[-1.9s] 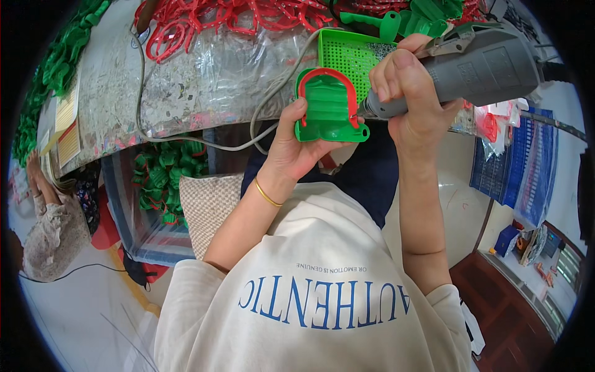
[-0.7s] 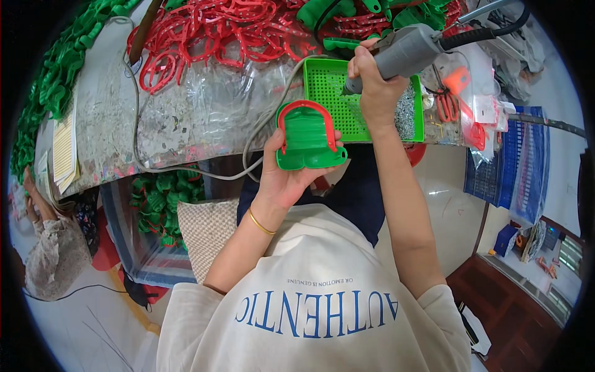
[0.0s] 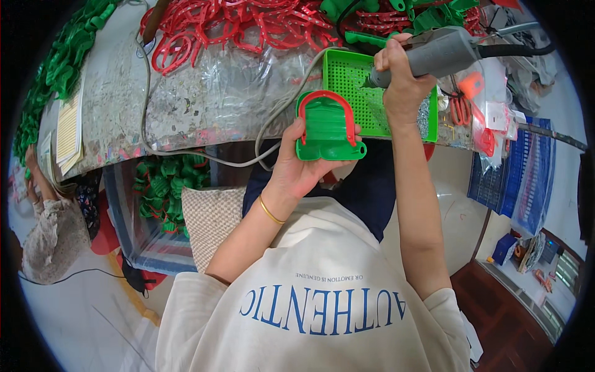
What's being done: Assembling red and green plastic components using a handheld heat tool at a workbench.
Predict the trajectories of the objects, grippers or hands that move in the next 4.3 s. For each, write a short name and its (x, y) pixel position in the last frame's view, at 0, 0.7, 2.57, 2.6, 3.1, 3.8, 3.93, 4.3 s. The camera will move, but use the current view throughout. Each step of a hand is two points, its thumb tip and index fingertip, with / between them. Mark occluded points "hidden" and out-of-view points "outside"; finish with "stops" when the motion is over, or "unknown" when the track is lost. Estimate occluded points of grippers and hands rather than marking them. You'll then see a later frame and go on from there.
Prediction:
grey electric screwdriver: (428, 58) (424, 54) (456, 73) (454, 77) (425, 109) (422, 170) (406, 178) (454, 93)
green plastic toy seat with red rail: (328, 126) (328, 133) (331, 135) (331, 137) (336, 147) (331, 153) (331, 156) (178, 171)
left hand: (297, 113)/(339, 111) (300, 122)/(342, 118) (300, 123)/(345, 119) (301, 124)/(345, 119) (313, 130)/(348, 122) (312, 129)/(342, 121) (314, 135)/(337, 120) (150, 182)/(167, 154)
right hand: (388, 42)/(393, 38) (387, 41)/(393, 38) (414, 44)/(414, 38) (415, 47)/(413, 40) (366, 95)/(360, 75) (353, 134)/(354, 110) (358, 151)/(353, 126) (492, 59)/(467, 32)

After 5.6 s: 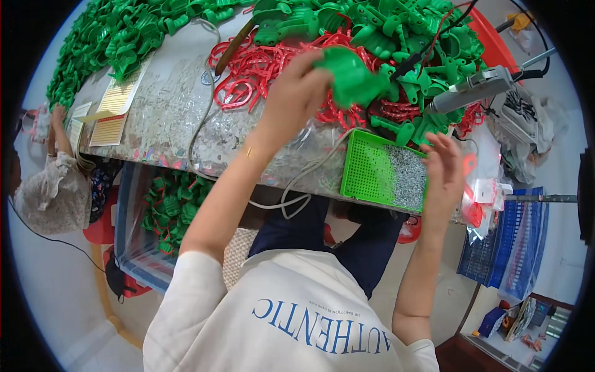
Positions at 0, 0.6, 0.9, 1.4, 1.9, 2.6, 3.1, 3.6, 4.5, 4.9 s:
green plastic toy seat: (351, 76) (275, 171) (280, 169) (280, 168) (297, 179) (327, 190) (340, 201) (343, 204) (348, 214) (342, 197)
red U-shaped plastic rail: hidden hidden hidden (304, 117) (295, 152) (335, 168) (351, 176) (349, 178) (356, 186) (348, 169)
left hand: (322, 86)/(328, 78) (246, 160)/(284, 150) (252, 162)/(286, 154) (253, 161)/(286, 153) (268, 159)/(308, 159) (312, 190)/(326, 165) (328, 207)/(334, 170) (343, 217)/(335, 171) (333, 203)/(366, 204) (325, 185)/(358, 187)
right hand: (437, 153)/(445, 135) (314, 151)/(318, 128) (330, 123)/(334, 120) (314, 120)/(324, 122) (330, 172)/(319, 168) (347, 191)/(349, 186) (358, 193)/(357, 191) (358, 194)/(358, 194) (469, 121)/(489, 113) (443, 136)/(449, 129)

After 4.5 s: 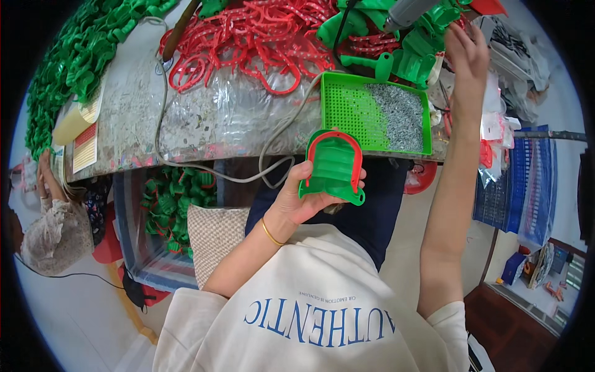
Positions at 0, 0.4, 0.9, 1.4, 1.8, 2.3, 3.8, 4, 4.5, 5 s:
grey electric screwdriver: (409, 9) (409, 9) (409, 9) (436, 3) (469, 59) (404, 59) (438, 47) (444, 19) outside outside
green plastic toy seat: (332, 169) (322, 151) (326, 155) (334, 159) (338, 162) (335, 158) (338, 165) (337, 162) (327, 141) (320, 141)
red U-shaped plastic rail: (335, 135) (322, 118) (327, 123) (335, 125) (340, 130) (336, 126) (340, 132) (338, 128) (326, 109) (334, 110)
left hand: (308, 160)/(353, 155) (297, 141)/(340, 137) (300, 144)/(345, 142) (304, 145)/(348, 145) (314, 147)/(356, 150) (309, 145)/(352, 146) (314, 151)/(355, 152) (313, 148)/(353, 149) (310, 143)/(327, 118) (308, 151)/(311, 111)
right hand: (455, 38)/(476, 31) (428, 61)/(434, 54) (391, 82)/(391, 80) (451, 3)/outside (490, 92)/(439, 61) (363, 50)/(369, 46) (395, 27)/(399, 22) outside (355, 125)/(359, 114) (348, 128)/(347, 122)

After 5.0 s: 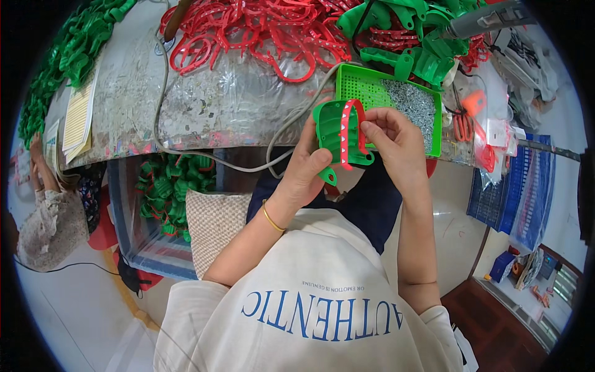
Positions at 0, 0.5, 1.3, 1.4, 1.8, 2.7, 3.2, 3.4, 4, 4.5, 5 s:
grey electric screwdriver: (488, 20) (488, 20) (488, 20) (488, 20) (494, 28) (473, 77) (457, 87) (456, 93) (478, 81) (484, 47) (423, 54)
green plastic toy seat: (338, 138) (341, 144) (333, 155) (330, 160) (340, 157) (353, 158) (354, 160) (354, 162) (349, 161) (344, 157) (338, 151)
red U-shaped plastic rail: (352, 105) (345, 111) (334, 123) (331, 126) (342, 124) (355, 123) (356, 126) (357, 127) (352, 126) (347, 124) (341, 118)
left hand: (328, 151)/(328, 103) (339, 159)/(328, 107) (313, 155)/(339, 127) (308, 159)/(341, 129) (318, 153)/(357, 144) (330, 144)/(370, 145) (332, 148)/(372, 147) (333, 151)/(373, 150) (328, 143)/(367, 147) (318, 143)/(361, 145) (312, 137)/(342, 121)
right hand: (365, 125)/(364, 118) (362, 129)/(362, 123) (358, 147)/(365, 135) (379, 128)/(386, 117) (484, 34)/(482, 13) (411, 66)/(413, 40) (394, 72)/(401, 55) (393, 74)/(401, 59) (452, 54)/(453, 41) (455, 16)/(443, 6) (390, 40)/(392, 42)

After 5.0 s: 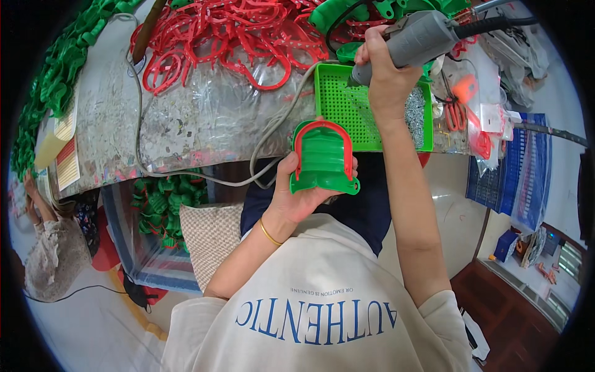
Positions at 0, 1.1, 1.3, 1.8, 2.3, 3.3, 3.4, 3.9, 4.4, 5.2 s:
grey electric screwdriver: (407, 46) (433, 60) (454, 105) (455, 160) (446, 170) (437, 173) (434, 174) (429, 174) (422, 184) (405, 190)
left hand: (292, 149)/(325, 125) (298, 142)/(340, 138) (297, 142)/(337, 136) (300, 151)/(341, 142) (289, 158)/(337, 145) (290, 161)/(342, 148) (287, 161)/(344, 150) (290, 159)/(344, 149) (289, 158)/(339, 147) (291, 162)/(335, 149)
right hand: (368, 33)/(371, 35) (444, 50)/(435, 39) (426, 66)/(420, 61) (419, 124)/(412, 109) (420, 134)/(407, 111) (420, 143)/(404, 113) (419, 146)/(404, 116) (407, 145)/(397, 120) (407, 155)/(399, 130) (391, 166)/(380, 147)

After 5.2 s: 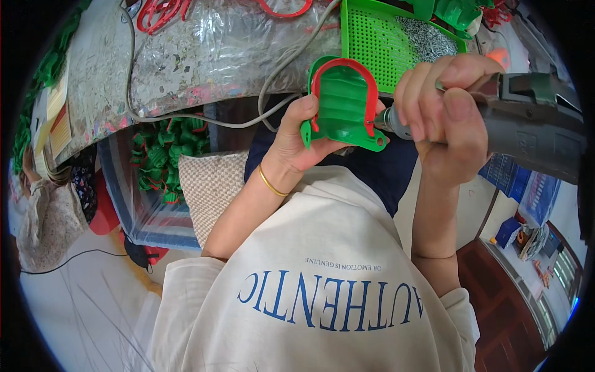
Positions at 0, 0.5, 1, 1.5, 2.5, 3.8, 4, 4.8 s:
grey electric screwdriver: (502, 126) (501, 124) (509, 150) (512, 128) (461, 23) (471, 109) (463, 107) (438, 139)
green plastic toy seat: (342, 105) (349, 109) (351, 104) (347, 101) (334, 105) (341, 122) stops
red U-shaped plastic rail: (344, 62) (352, 66) (350, 60) (346, 57) (336, 64) (331, 78) (332, 78) (330, 83)
left hand: (311, 94)/(362, 87) (310, 92)/(363, 89) (315, 83)/(372, 83) (310, 84)/(367, 79) (293, 86)/(349, 78) (312, 101)/(359, 90) (312, 99)/(359, 91) (312, 102)/(350, 94)
right hand: (462, 97)/(450, 69) (461, 112)/(443, 64) (475, 88)/(475, 78) (483, 87)/(482, 64) outside/(426, 0) (401, 66)/(396, 39) (398, 67)/(390, 41) (377, 112)/(372, 78)

